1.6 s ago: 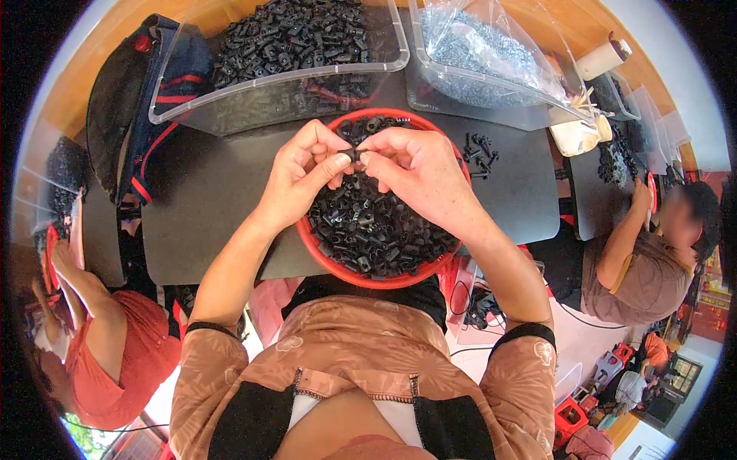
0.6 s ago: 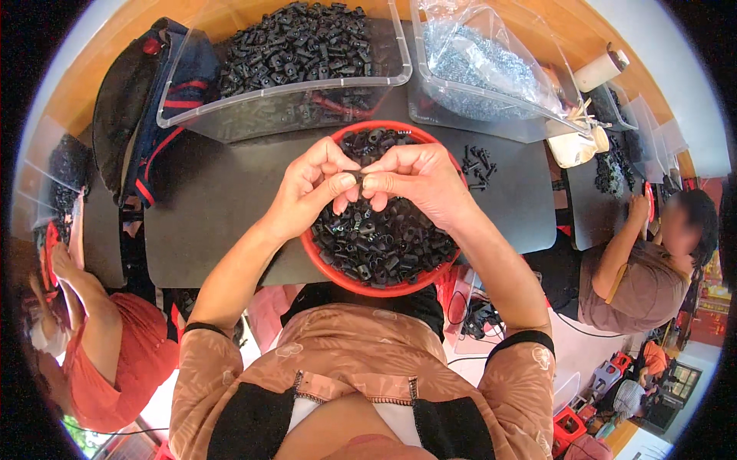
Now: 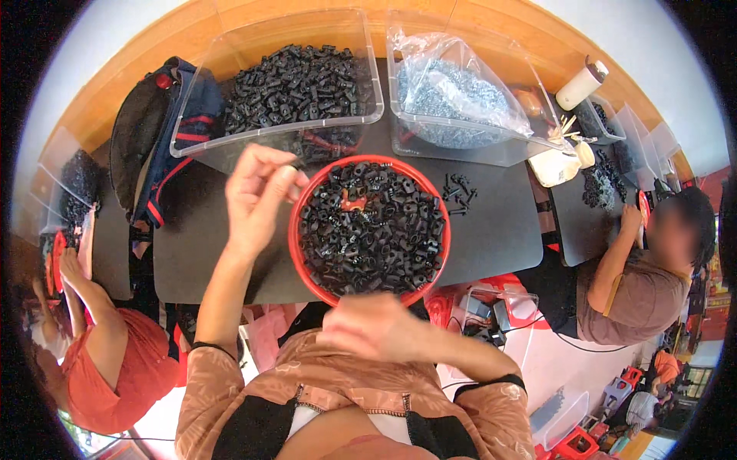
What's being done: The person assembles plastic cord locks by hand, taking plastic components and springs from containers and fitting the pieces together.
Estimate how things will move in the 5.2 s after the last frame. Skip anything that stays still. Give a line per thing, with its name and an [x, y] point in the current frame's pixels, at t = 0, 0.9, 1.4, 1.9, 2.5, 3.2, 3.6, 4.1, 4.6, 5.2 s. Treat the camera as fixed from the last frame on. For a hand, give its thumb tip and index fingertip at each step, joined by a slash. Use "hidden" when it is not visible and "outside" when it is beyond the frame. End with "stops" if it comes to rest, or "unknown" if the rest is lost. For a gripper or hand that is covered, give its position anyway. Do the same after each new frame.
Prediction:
left hand: [288, 166]/[287, 158] [473, 388]/[481, 388] [467, 441]/[509, 433] [478, 441]/[508, 416] outside outside [474, 376]/[472, 370] [468, 378]/[456, 375] [388, 266]/[388, 258] [313, 187]/[311, 176]
right hand: [328, 338]/[334, 327] [375, 307]/[372, 294] [433, 308]/[439, 294] [359, 282]/[361, 260] [328, 269]/[327, 246] [347, 276]/[354, 273] [338, 275]/[341, 269] [336, 283]/[336, 281] [349, 290]/[350, 288] [418, 344]/[420, 339]

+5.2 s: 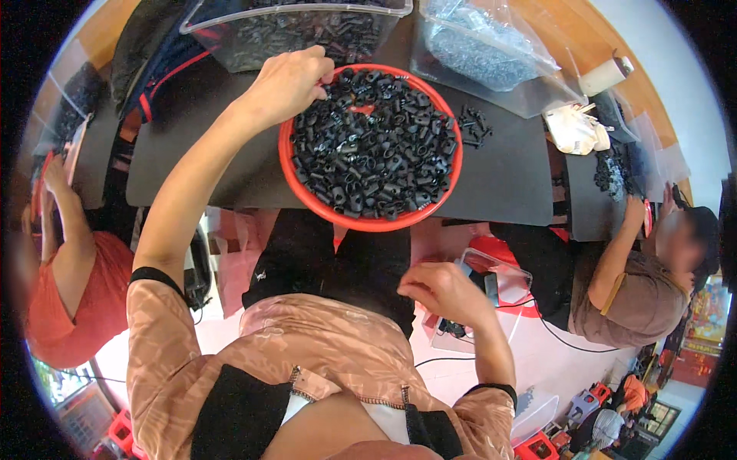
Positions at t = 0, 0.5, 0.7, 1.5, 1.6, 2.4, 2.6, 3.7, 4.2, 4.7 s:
black cord lock housing: hidden [332, 89] [332, 83] [340, 88] [342, 90] [336, 81] [338, 83] [346, 92] [346, 91] [345, 100]
left hand: [318, 91]/[319, 80] [323, 91]/[324, 80] [327, 91]/[323, 83] [338, 95]/[343, 87] [340, 96]/[344, 89] [334, 82]/[336, 81] unknown
right hand: [405, 288]/[409, 283] [424, 77]/[421, 69] [415, 84]/[410, 77] [384, 87]/[379, 79] [379, 88]/[372, 71] [402, 68]/[403, 67] [408, 80]/[400, 77] [364, 86]/[349, 67] [364, 88]/[363, 58] [359, 99]/[359, 108]

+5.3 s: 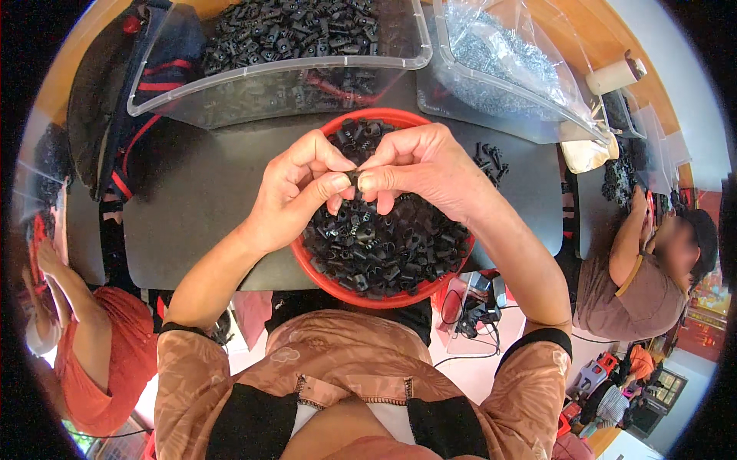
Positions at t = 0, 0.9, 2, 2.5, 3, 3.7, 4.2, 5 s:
black cord lock housing: [351, 178] [337, 148] [343, 160] [340, 161] [341, 163] [347, 165] [351, 155] [351, 158]
black cord lock plunger: [358, 177] hidden hidden hidden hidden hidden [361, 150] [362, 147]
left hand: [346, 176]/[345, 171] [334, 156]/[343, 146] [336, 166]/[354, 153] [330, 168]/[344, 152] [329, 163]/[344, 148] [336, 166]/[350, 153] stops
right hand: [363, 179]/[363, 183] [346, 167]/[348, 130] [346, 133]/[389, 183] [338, 136]/[368, 183] [336, 136]/[376, 183] [342, 136]/[384, 185] [365, 161]/[364, 137] [379, 148]/[373, 131]

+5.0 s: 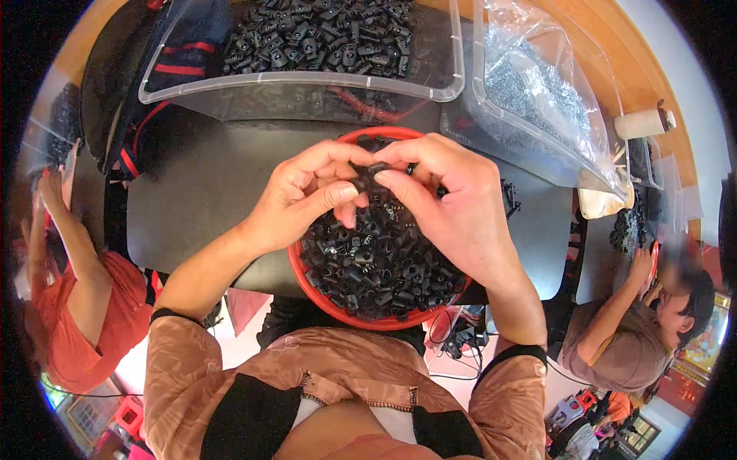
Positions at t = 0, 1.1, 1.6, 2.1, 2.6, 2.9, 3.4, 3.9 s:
black cord lock housing: [363, 181] [348, 173] [352, 180] [352, 184] [351, 183] [350, 189] [342, 165] [350, 169]
black cord lock plunger: [377, 171] [359, 171] [361, 178] [360, 183] [359, 181] [357, 187] [366, 161] [359, 167]
left hand: [351, 184]/[364, 169] [345, 176]/[344, 167] [345, 187]/[343, 177] [344, 188]/[343, 179] [342, 188]/[343, 177] [343, 193]/[344, 185] [336, 163]/[345, 161] [342, 174]/[346, 170]
right hand: [392, 177]/[390, 157] [373, 178]/[369, 169] [373, 182]/[367, 182] [373, 188]/[368, 186] [369, 191]/[371, 193] [369, 193]/[372, 196] [381, 170]/[373, 158] [373, 175]/[371, 163]

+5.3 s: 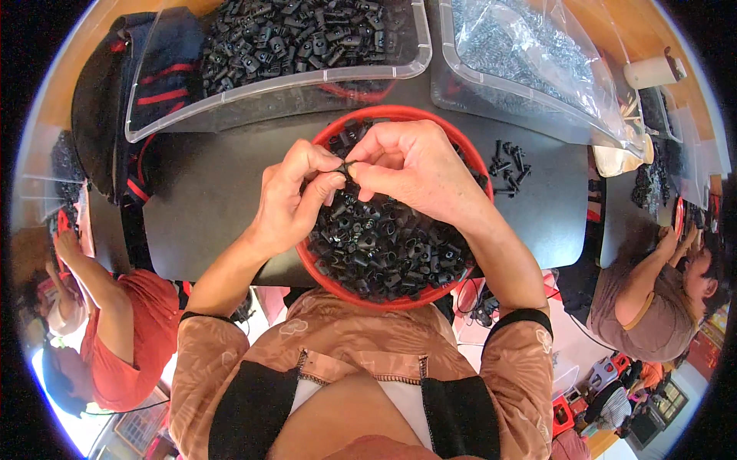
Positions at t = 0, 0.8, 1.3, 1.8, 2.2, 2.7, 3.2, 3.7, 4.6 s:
black cord lock housing: [343, 171] [338, 183] [343, 192] [332, 156] [334, 161] [329, 156] [310, 137] [318, 142] [338, 168]
black cord lock plunger: [349, 168] [345, 182] [344, 170] [344, 158] [343, 161] hidden hidden hidden hidden
left hand: [336, 175]/[332, 169] [331, 188]/[325, 177] [334, 198]/[329, 187] [327, 160]/[325, 153] [327, 164]/[327, 155] [326, 160]/[324, 149] [306, 141]/[315, 127] [313, 142]/[323, 135] [338, 167]/[347, 166]
right hand: [356, 173]/[353, 171] [353, 190]/[349, 185] [354, 196]/[357, 194] [355, 165]/[342, 155] [352, 160]/[342, 154] [360, 153]/[354, 151] [384, 152]/[383, 140] [396, 179]/[403, 180] [358, 176]/[338, 152]

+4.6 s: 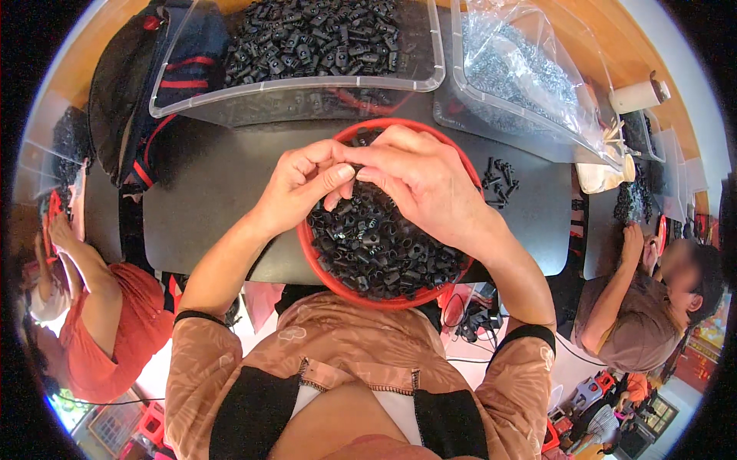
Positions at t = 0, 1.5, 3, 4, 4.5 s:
left hand: [350, 169]/[357, 170] [349, 179]/[346, 172] [351, 166]/[352, 148] [351, 171]/[358, 156] [352, 171]/[359, 158]
right hand: [370, 176]/[355, 153] [368, 183]/[366, 183] [368, 187]/[378, 176] [400, 204]/[404, 197] [393, 203]/[396, 200]

